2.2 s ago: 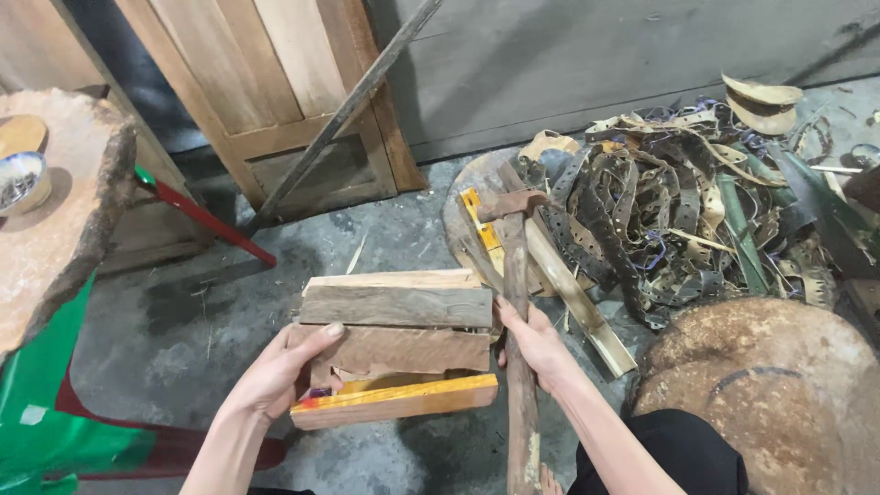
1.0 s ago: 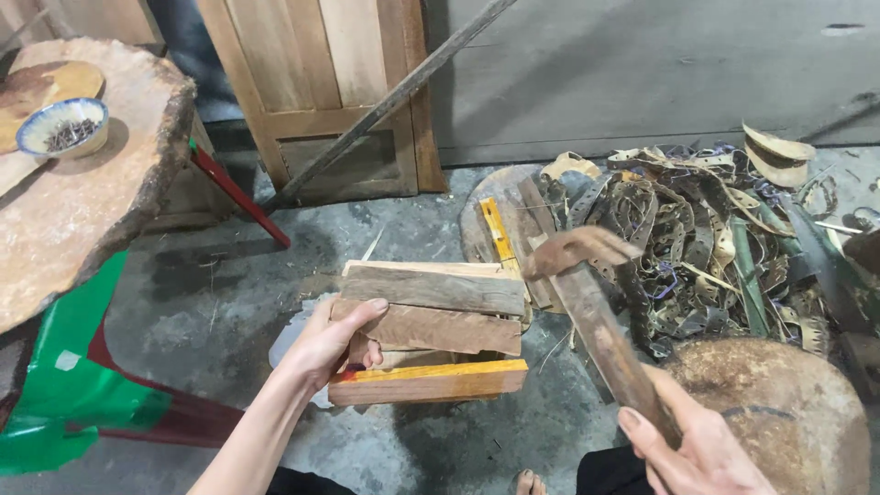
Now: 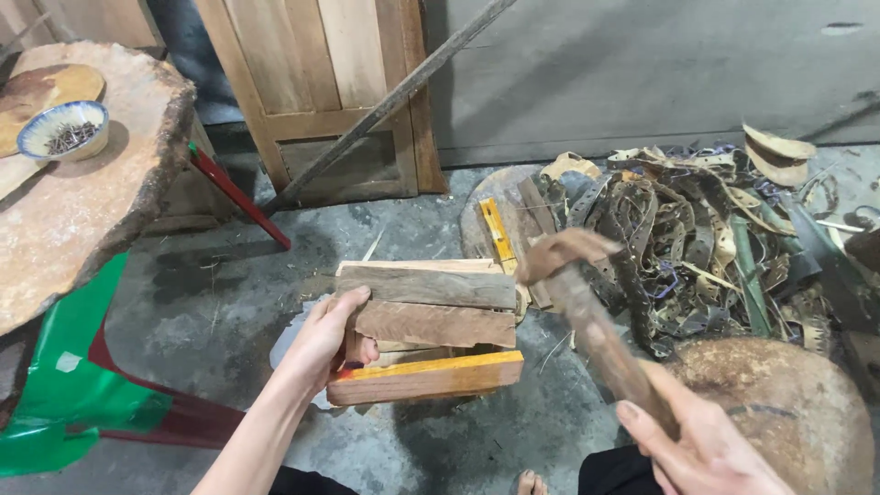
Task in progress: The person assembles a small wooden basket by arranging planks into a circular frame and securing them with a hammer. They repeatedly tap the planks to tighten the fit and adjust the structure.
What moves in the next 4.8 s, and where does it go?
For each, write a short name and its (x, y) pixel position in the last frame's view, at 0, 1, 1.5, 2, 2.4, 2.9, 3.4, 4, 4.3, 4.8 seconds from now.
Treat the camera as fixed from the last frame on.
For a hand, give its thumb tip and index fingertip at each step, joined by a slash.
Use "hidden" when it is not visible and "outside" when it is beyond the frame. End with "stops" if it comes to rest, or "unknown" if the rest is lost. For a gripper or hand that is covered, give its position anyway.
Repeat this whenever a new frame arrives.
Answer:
claw hammer with wooden handle: (600, 341) (590, 342) (608, 343) (625, 314) (607, 329) (595, 346) (602, 340) (647, 312) (637, 317) (634, 313)
left hand: (367, 288)/(374, 310) (366, 294)/(371, 308) (362, 293)/(370, 309) (363, 298)/(368, 312) (366, 300)/(368, 314) (363, 298)/(362, 311) (361, 300)/(362, 316) (365, 303)/(359, 322) (356, 301)/(355, 316) (355, 302)/(353, 316)
right hand: (620, 408)/(606, 366) (618, 412)/(613, 361) (634, 412)/(622, 370) (646, 400)/(631, 354) (623, 397)/(606, 375) (621, 411)/(603, 376) (636, 417)/(620, 366) (657, 409)/(648, 358) (658, 410)/(643, 360) (647, 411)/(638, 354)

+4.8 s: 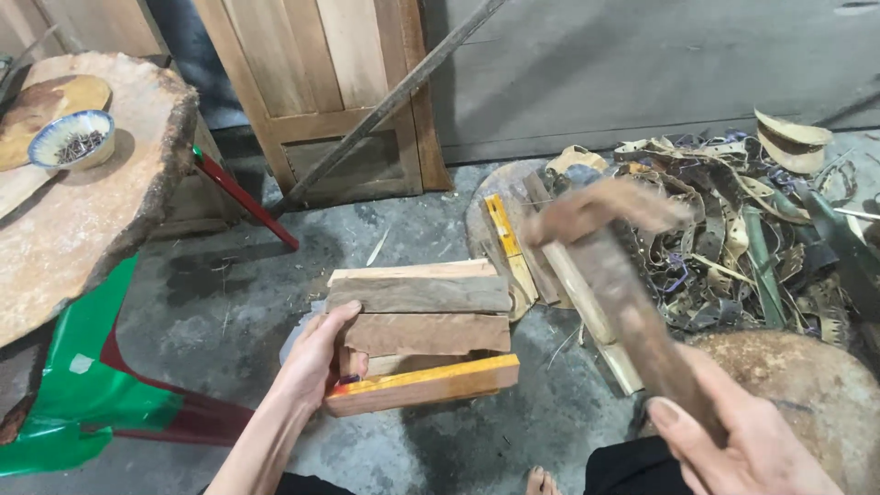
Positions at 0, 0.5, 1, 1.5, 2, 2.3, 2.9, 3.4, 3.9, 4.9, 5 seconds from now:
wooden plank basket: (424, 336) (425, 339) (432, 341) (427, 340) (420, 342) (413, 343) (419, 347) (420, 343) (406, 333) (370, 326) (366, 324)
claw hammer with wooden handle: (637, 311) (701, 281) (623, 323) (595, 353) (565, 375) (531, 403) (463, 449) stops
green bamboo tube: hidden (518, 311) (518, 311) (518, 311) (518, 311) (518, 311) hidden hidden (512, 306) (526, 341) (505, 359)
left hand: (357, 302)/(356, 316) (360, 306)/(357, 318) (365, 307)/(368, 315) (364, 306)/(366, 318) (356, 312)/(359, 323) (348, 316)/(350, 327) (353, 321)/(359, 332) (352, 317)/(359, 325) (335, 307)/(349, 315) (298, 301)/(302, 312) (294, 300)/(302, 310)
right hand: (649, 410)/(641, 353) (685, 386)/(686, 344) (637, 412)/(638, 368) (615, 418)/(602, 409) (554, 369)/(572, 350) (520, 404)/(545, 389) (497, 300)/(489, 276) (501, 296)/(491, 281) (540, 291)/(504, 280) (545, 298)/(564, 306) (542, 306)/(559, 325)

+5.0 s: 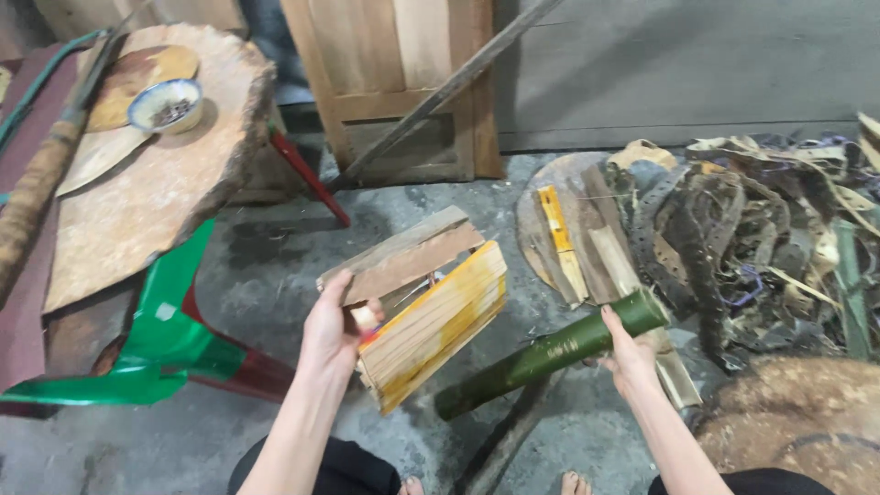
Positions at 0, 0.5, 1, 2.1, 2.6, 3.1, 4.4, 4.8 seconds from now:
wooden plank basket: (419, 302) (415, 295) (436, 294) (491, 357) (488, 369) (491, 368) (509, 395) (502, 391)
green bamboo tube: (553, 353) (516, 371) (558, 332) stops
left hand: (354, 272)/(360, 282) (358, 261)/(362, 268) (404, 257)/(405, 269) (438, 314)/(452, 328) (436, 324)/(447, 337) (446, 365)/(443, 372) (495, 387)/(502, 399) (521, 426)/(517, 383)
right hand: (599, 304)/(614, 325) (573, 328)/(580, 342) (510, 304)/(535, 282) (557, 335)/(543, 340) (543, 342)/(541, 348) (562, 341)/(546, 342) (519, 404)/(516, 354) (547, 392)/(539, 356)

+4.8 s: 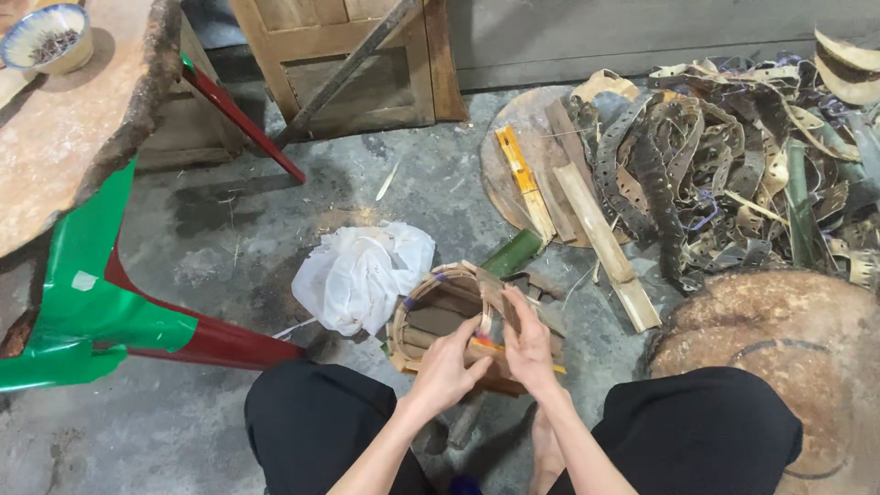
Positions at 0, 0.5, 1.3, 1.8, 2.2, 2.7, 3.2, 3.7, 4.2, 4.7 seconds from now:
wooden plank basket: (467, 330) (459, 338) (453, 331) (452, 337) (451, 345) (456, 345) (445, 352) (440, 359) (444, 358) (447, 356)
left hand: (488, 360)/(482, 320) (506, 358)/(502, 327) (506, 350)/(499, 322) (503, 359)/(496, 330) (505, 370)/(493, 356) (499, 369)/(497, 341) (493, 364)/(468, 322) (474, 356)/(487, 301) (480, 354)/(493, 327) (479, 352)/(487, 323)
right hand: (512, 326)/(503, 292) (512, 320)/(507, 290) (520, 307)/(513, 284) (499, 315)/(503, 294) (489, 317)/(503, 315) (502, 311)/(506, 312) (473, 330)/(488, 320) (467, 353)/(479, 341) (472, 351)/(481, 338) (470, 352)/(478, 326)

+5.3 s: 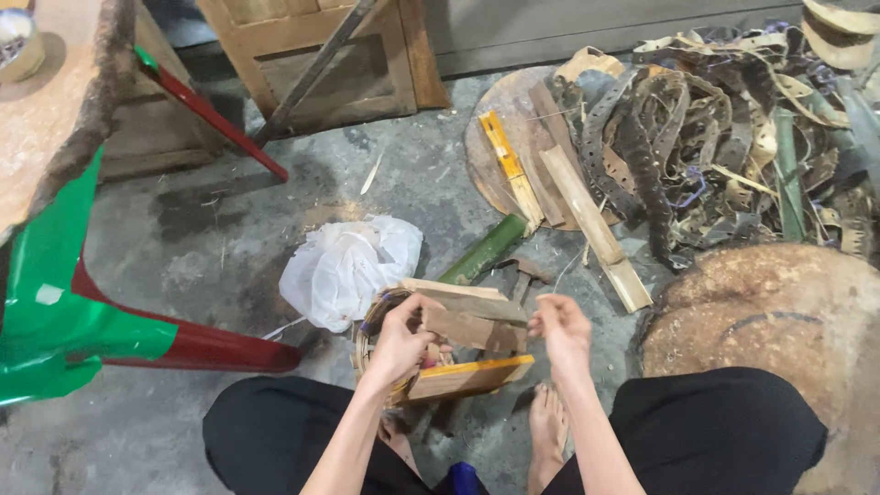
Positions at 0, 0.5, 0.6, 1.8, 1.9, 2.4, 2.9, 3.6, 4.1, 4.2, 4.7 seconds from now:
wooden plank basket: (447, 341) (470, 321) (467, 324) (449, 329) (448, 329) (442, 338) (440, 335) (466, 320) (470, 327) (469, 329) (465, 336)
left hand: (438, 344)/(449, 311) (426, 333)/(421, 301) (423, 332)/(417, 305) (442, 340)/(437, 301) (455, 332)/(453, 296) (461, 324)/(457, 296) (442, 321)/(436, 295) (439, 331)/(431, 289) (461, 330)/(442, 289) (457, 327)/(435, 290) (439, 314)/(429, 289)
right hand: (543, 304)/(540, 303) (532, 304)/(530, 299) (526, 308)/(525, 299) (503, 308)/(503, 291) (494, 311)/(497, 290) (465, 325)/(468, 297) (457, 336)/(462, 301) (465, 315)/(444, 300) (468, 335)/(468, 324) (463, 335)/(462, 325) (453, 326)/(455, 318)

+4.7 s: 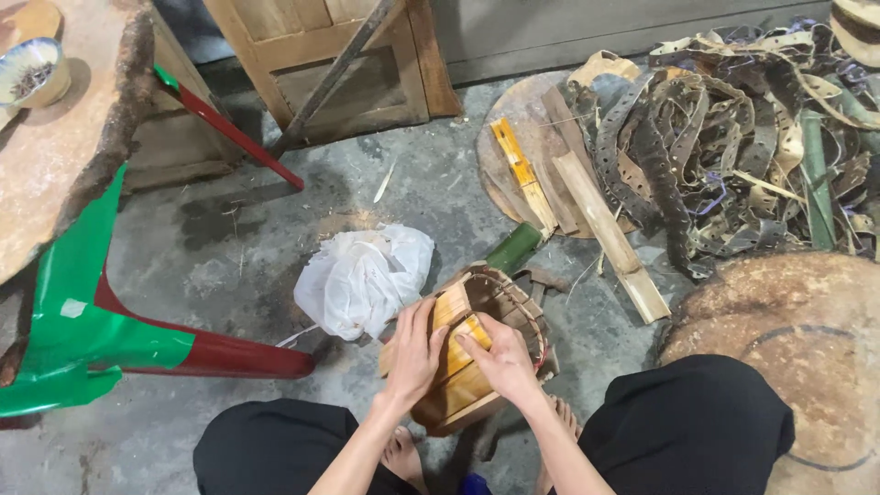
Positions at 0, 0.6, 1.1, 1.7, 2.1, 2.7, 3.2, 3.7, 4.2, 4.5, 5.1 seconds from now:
wooden plank basket: (470, 349) (466, 354) (469, 367) (482, 364) (497, 369) (500, 357) (443, 347) (466, 324) (464, 325) (459, 340) (483, 348)
left hand: (444, 326)/(434, 301) (449, 317)/(435, 300) (450, 315)/(440, 303) (441, 322)/(431, 314) (435, 325)/(433, 316) (430, 327)/(427, 314) (415, 328)/(407, 312) (378, 314)/(402, 316) (395, 308)/(416, 301) (436, 329)/(444, 325) (437, 314)/(434, 295)
right hand: (458, 339)/(460, 330) (458, 330)/(461, 328) (462, 331)/(468, 333) (469, 332)/(467, 327) (467, 337)/(468, 333) (469, 340)/(465, 321) (476, 334)/(470, 314) (523, 313)/(520, 298) (544, 298)/(532, 291) (529, 309)/(547, 292) (518, 311)/(521, 282)

